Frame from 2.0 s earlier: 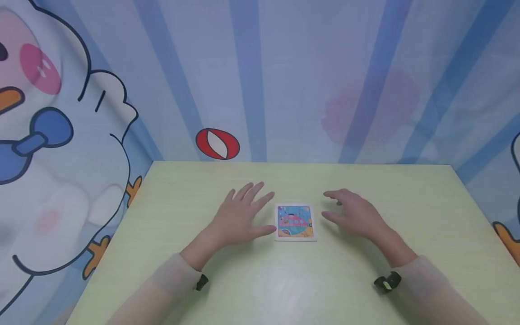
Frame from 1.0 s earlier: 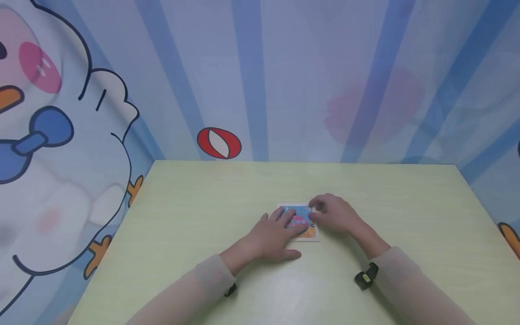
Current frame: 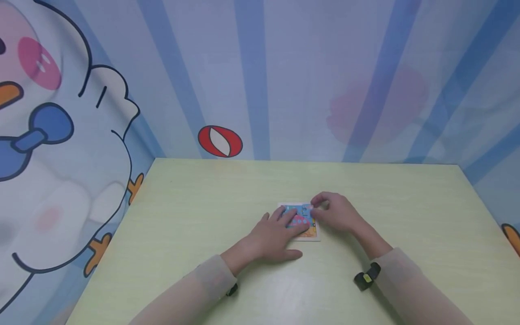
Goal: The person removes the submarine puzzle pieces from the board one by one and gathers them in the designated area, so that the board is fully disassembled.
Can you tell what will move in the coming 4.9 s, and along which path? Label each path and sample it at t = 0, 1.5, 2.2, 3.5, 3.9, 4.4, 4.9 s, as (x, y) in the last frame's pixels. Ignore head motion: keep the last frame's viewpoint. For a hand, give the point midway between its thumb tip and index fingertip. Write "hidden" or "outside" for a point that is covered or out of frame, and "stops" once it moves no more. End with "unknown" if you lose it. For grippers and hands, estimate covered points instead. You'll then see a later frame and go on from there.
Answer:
blue corner puzzle piece with an orange spot: (307, 210) (366, 211) stops
right hand: (307, 204) (359, 202) (362, 203) (311, 204) (303, 206) stops

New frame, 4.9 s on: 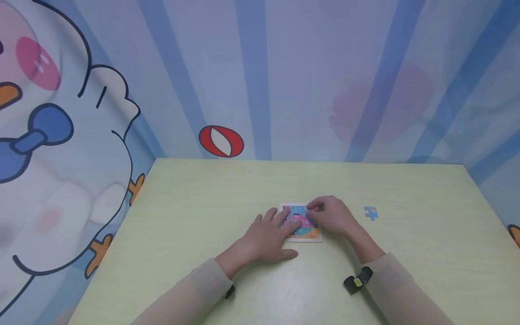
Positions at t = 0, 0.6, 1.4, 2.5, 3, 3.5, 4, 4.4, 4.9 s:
blue edge puzzle piece with two tabs: (299, 210) (299, 210) (300, 209) (310, 204) (340, 201) (352, 206) (349, 209) stops
right hand: (303, 207) (303, 208) (303, 208) (312, 202) (340, 198) (350, 201) (350, 203) (350, 202) (325, 203)

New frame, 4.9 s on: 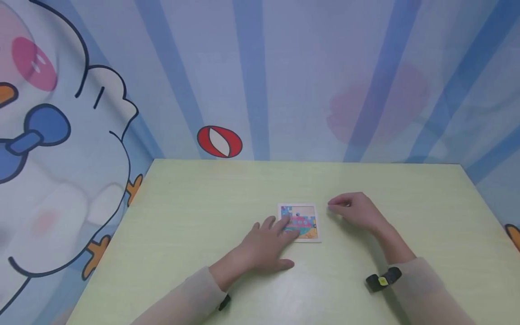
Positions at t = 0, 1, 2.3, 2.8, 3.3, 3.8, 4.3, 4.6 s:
blue and purple corner puzzle piece: (286, 211) (286, 211) (289, 208) (313, 207) (328, 208) stops
right hand: (324, 203) (288, 210) (290, 207) (313, 206) (326, 208) (328, 207) (320, 211) (309, 215)

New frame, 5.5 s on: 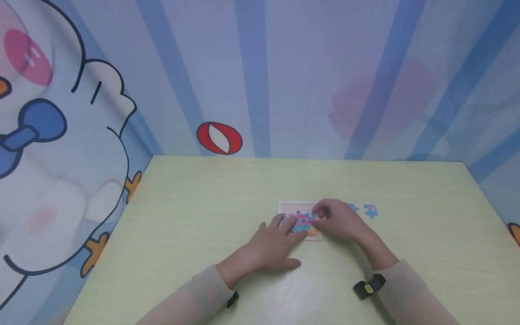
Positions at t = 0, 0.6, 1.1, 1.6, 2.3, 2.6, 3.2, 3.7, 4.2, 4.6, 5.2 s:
pink and blue puzzle piece with a yellow mark: (309, 218) (309, 219) (322, 212) (357, 222) (375, 228) stops
right hand: (308, 214) (310, 211) (321, 206) (352, 212) (369, 220) (368, 219) (339, 212) (303, 210) (295, 212) stops

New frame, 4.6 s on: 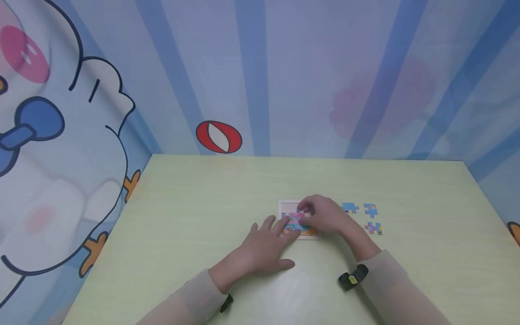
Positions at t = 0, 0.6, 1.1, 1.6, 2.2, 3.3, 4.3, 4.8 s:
mostly pink puzzle piece: (297, 218) (298, 215) (310, 214) (334, 221) (350, 225) stops
right hand: (295, 211) (296, 207) (306, 205) (329, 210) (342, 214) (344, 213) (296, 211) (287, 212)

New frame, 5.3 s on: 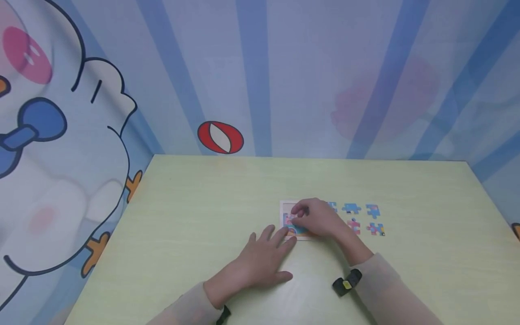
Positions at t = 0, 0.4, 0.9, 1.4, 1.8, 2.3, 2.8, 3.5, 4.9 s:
pink puzzle piece with a blue edge: (288, 219) (289, 219) (289, 219) (305, 216) (325, 219) (333, 225) (333, 226) hidden hidden
right hand: (289, 213) (289, 213) (288, 211) (304, 207) (322, 210) (328, 216) (328, 216) (317, 218) (309, 220)

